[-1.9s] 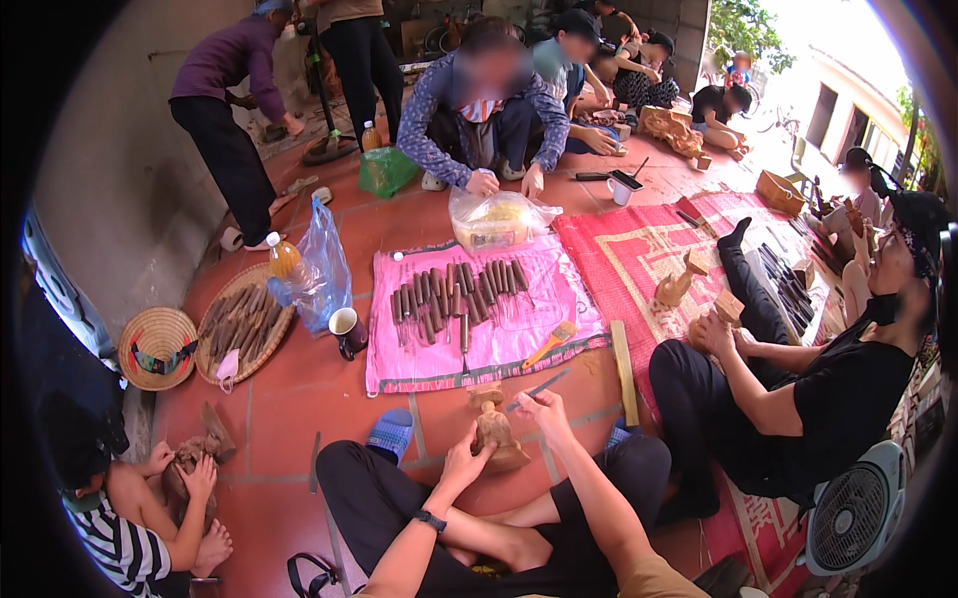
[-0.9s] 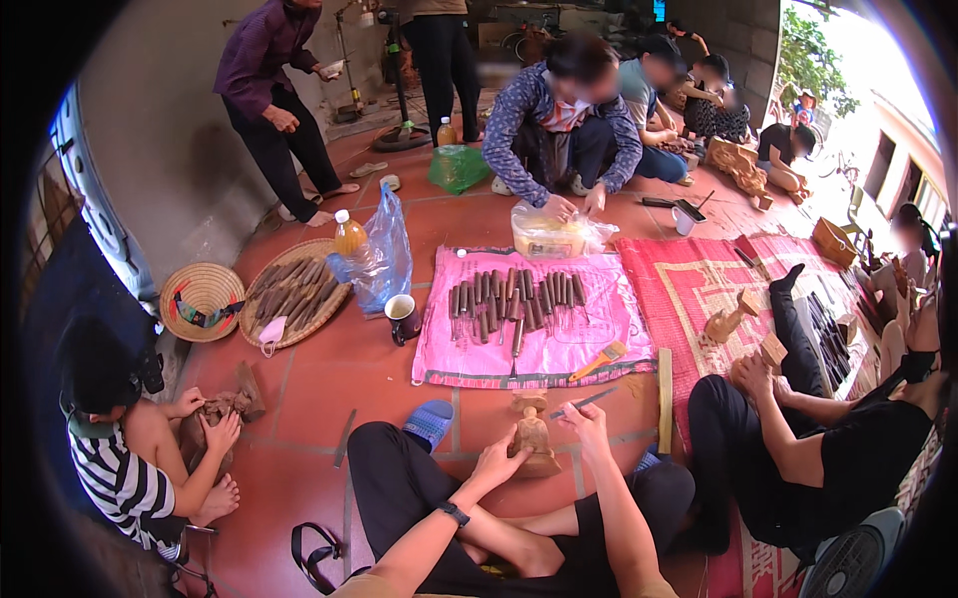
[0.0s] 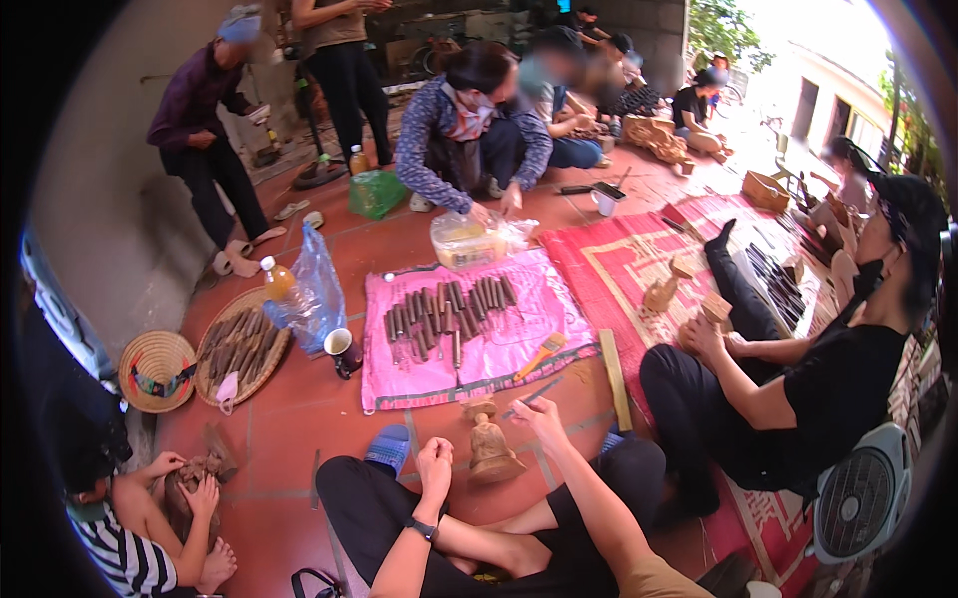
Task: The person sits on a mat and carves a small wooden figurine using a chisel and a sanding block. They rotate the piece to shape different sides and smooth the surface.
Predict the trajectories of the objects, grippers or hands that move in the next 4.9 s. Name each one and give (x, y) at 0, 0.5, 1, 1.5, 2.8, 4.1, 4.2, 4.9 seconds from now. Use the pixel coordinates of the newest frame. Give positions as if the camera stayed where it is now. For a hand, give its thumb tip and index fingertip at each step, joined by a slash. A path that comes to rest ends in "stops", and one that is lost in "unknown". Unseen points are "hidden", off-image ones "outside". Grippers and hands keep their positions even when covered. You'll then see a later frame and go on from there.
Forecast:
flat metal chisel: (533, 396) (528, 398) (533, 396) (544, 393) (563, 401) (565, 394) (560, 394) (514, 405)
left hand: (448, 443)/(450, 452) (451, 440)/(447, 436) (417, 425)/(431, 440) (375, 425)/(431, 402) (438, 552)/(529, 587) (404, 428)/(424, 444) (406, 434)/(425, 446) (443, 450)/(447, 459)
right hand: (515, 403)/(510, 405) (511, 404)/(507, 404) (516, 402)/(513, 403) (529, 391)/(523, 385) (547, 395)/(540, 388) (549, 395)/(542, 393) (547, 397)/(541, 395) (501, 419)/(501, 418)

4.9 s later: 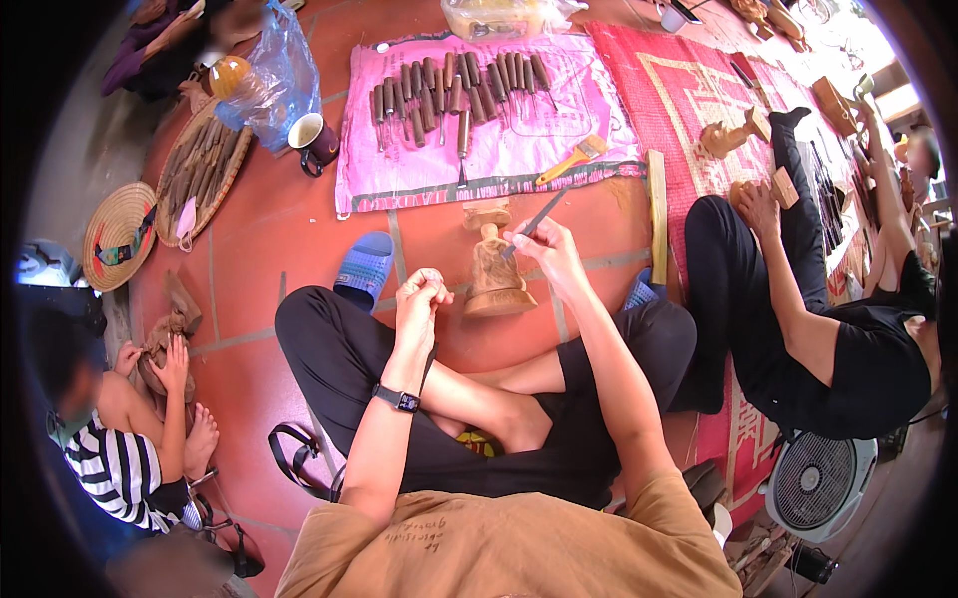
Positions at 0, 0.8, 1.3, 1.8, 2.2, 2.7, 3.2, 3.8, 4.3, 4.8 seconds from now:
flat metal chisel: (536, 221) (531, 213) (524, 210) (533, 210) (538, 211) (542, 209) (545, 211) (542, 212) (580, 238) (554, 227)
left hand: (435, 270)/(439, 283) (421, 265)/(424, 281) (439, 268)/(434, 280) (433, 261)/(434, 292) (417, 257)/(414, 292) (416, 258)/(425, 292) (436, 262)/(447, 287) (464, 273)/(460, 285) (511, 299)/(475, 244) (522, 304)/(491, 255)
right hand: (516, 237)/(515, 235) (511, 228)/(512, 227) (508, 224)/(511, 223) (513, 225)/(515, 222) (520, 221)/(522, 218) (523, 224)/(525, 221) (526, 221)/(529, 222) (525, 221)/(528, 222) (561, 238)/(560, 235) (531, 237)/(531, 234)

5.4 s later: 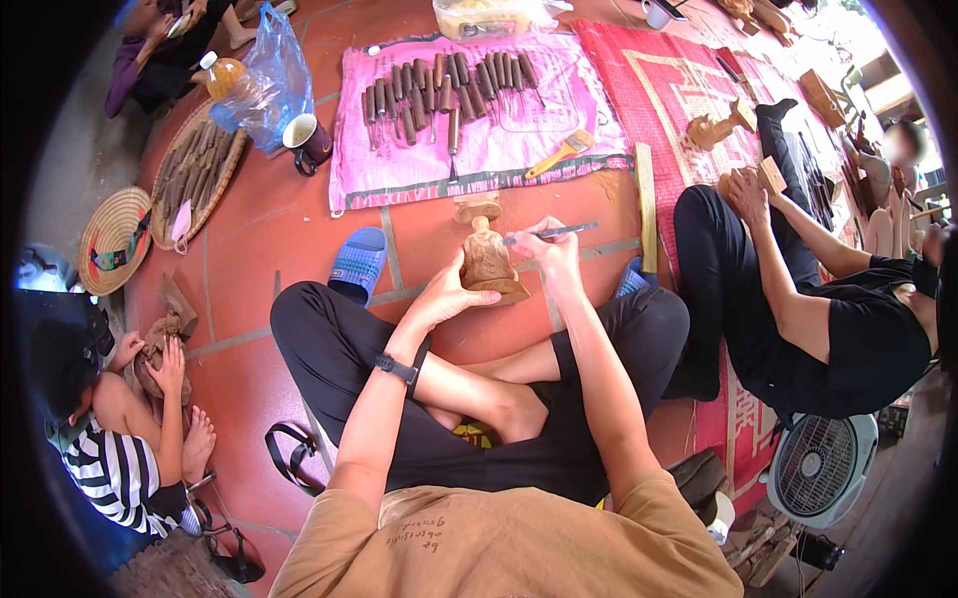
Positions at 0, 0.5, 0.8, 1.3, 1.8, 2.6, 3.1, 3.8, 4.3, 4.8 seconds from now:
flat metal chisel: (551, 232) (523, 258) (524, 255) (521, 260) (493, 268) (522, 256) (500, 266) (512, 259) (506, 264) (529, 251)
left hand: (498, 297)/(473, 245) (500, 293)/(473, 272) (495, 290)/(477, 278) (500, 292)/(484, 286) (496, 290)/(479, 287) (499, 291)/(481, 282) (498, 291)/(480, 285) (498, 292)/(481, 286) (499, 290)/(481, 284) (500, 288)/(480, 263)
right hand: (520, 232)/(525, 234) (495, 267)/(506, 267) (499, 264)/(508, 266) (495, 266)/(504, 268) (479, 274)/(489, 273) (492, 266)/(499, 266) (489, 269)/(492, 271) (491, 268)/(498, 267) (493, 273)/(496, 271) (501, 261)/(506, 260)

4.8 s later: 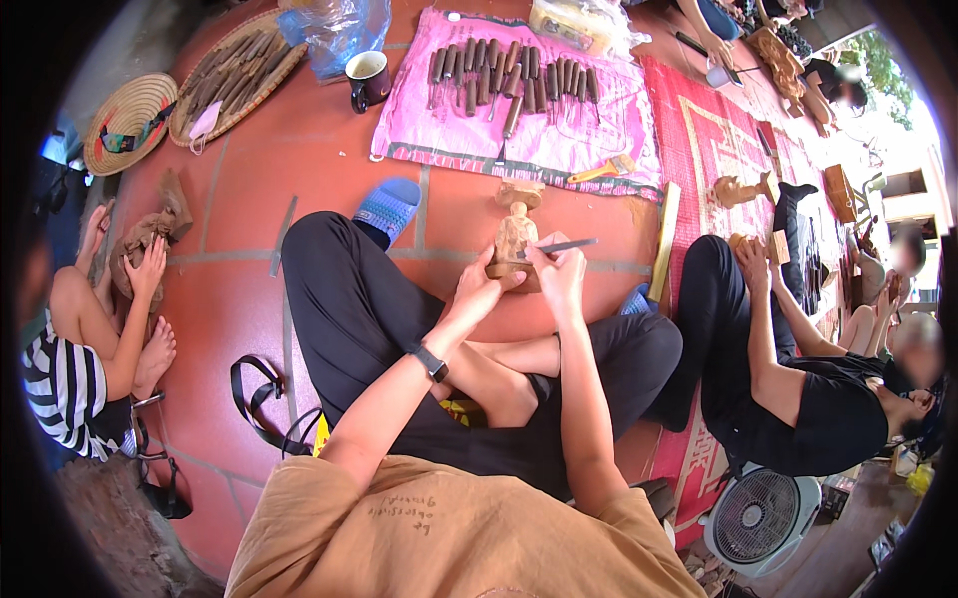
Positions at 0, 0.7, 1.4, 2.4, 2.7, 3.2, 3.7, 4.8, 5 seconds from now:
carved wooden figurine: (515, 236) (517, 238) (515, 240) (443, 150) (418, 166) (416, 166) (416, 167) (392, 154) (392, 153)
flat metal chisel: (558, 247) (570, 238) (466, 217) hidden hidden hidden hidden (344, 144) (343, 144)
yellow-handled brush: (603, 169) (603, 169) (603, 169) (510, 259) (491, 263) (534, 268) (552, 282) (559, 246) (506, 233)
left hand: (521, 273)/(505, 246) (519, 272)/(497, 221) (487, 233)/(482, 229) (422, 138)/(427, 139) (400, 153)/(408, 154) (398, 152)/(404, 153) (398, 152)/(403, 155) (370, 145)/(378, 143) (372, 144)/(380, 142)
right hand: (529, 249)/(534, 249) (550, 245)/(555, 244) (589, 192)/(587, 169) (538, 263)/(533, 256) (514, 258)/(514, 254) (554, 266)/(554, 263) (574, 279)/(573, 275) (578, 247)/(580, 243) (521, 238)/(521, 232)

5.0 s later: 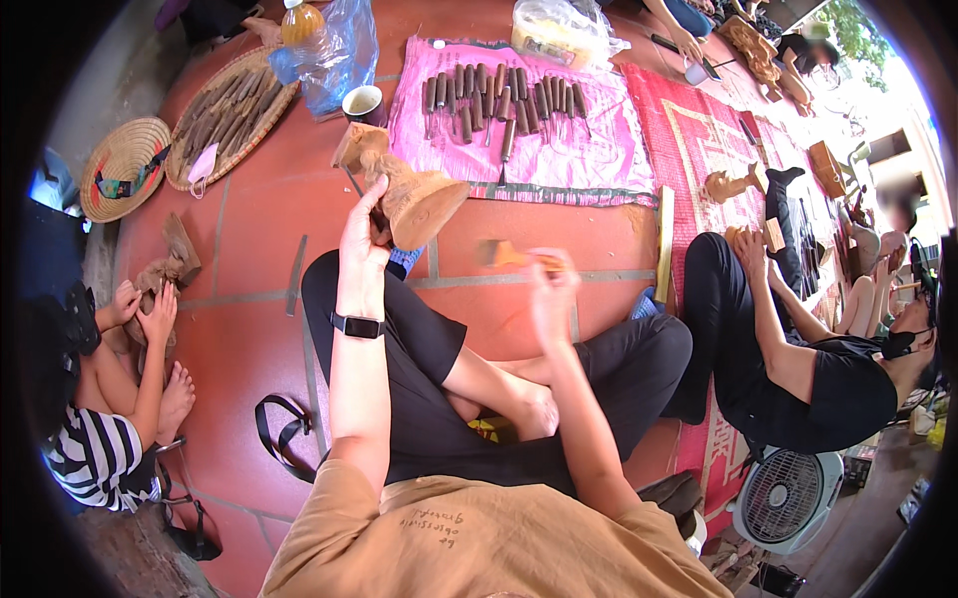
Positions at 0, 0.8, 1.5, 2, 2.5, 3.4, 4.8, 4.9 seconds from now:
carved wooden figurine: (401, 188) (404, 197) (390, 194) (398, 193) (406, 194) (402, 195) (414, 199) (421, 201)
yellow-handled brush: (516, 256) (475, 231) (455, 217) (596, 232) (625, 225) (625, 234) (594, 294) (614, 267)
right hand: (532, 260)/(531, 254) (491, 232)/(491, 227) (466, 220)/(463, 212) (615, 239)/(614, 234) (642, 228)/(642, 229) (639, 233)/(638, 229) (614, 280)/(610, 276) (643, 256)/(641, 250)

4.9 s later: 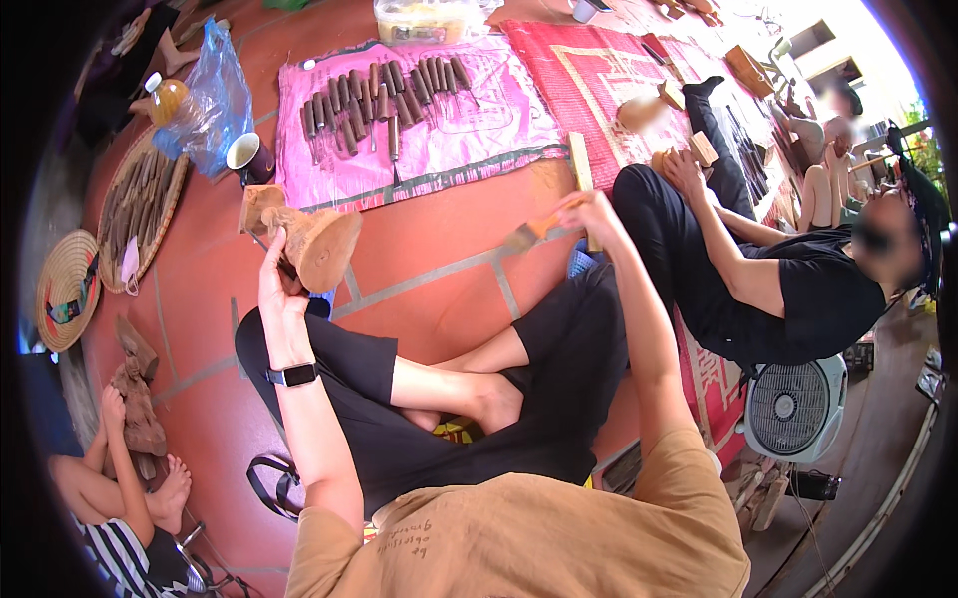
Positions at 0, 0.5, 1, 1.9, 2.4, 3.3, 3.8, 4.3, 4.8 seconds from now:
carved wooden figurine: (305, 238) (432, 248) (453, 261) (450, 263) (457, 267) stops
flat metal chisel: hidden (392, 235) (419, 250) (426, 253) (429, 251) (396, 253) (423, 240) (530, 221) (538, 221)
yellow-handled brush: (534, 230) (582, 203) (575, 171) (564, 164) (558, 170) (536, 171) stops
left hand: (283, 232)/(294, 228) (425, 245)/(415, 256) (449, 274)/(440, 271) (453, 275)/(447, 272) (459, 277)/(451, 276) (408, 250)/(414, 259) (433, 249)/(433, 229) (394, 256)/(398, 276) (462, 303)/(433, 260)
right hand: (563, 209)/(559, 203) (592, 193)/(589, 188) (587, 170)/(581, 162) (568, 136)/(575, 141) (568, 160)/(569, 157) (516, 181)/(502, 196) (422, 279)/(422, 264) (493, 224)/(495, 228) (507, 222)/(501, 221)

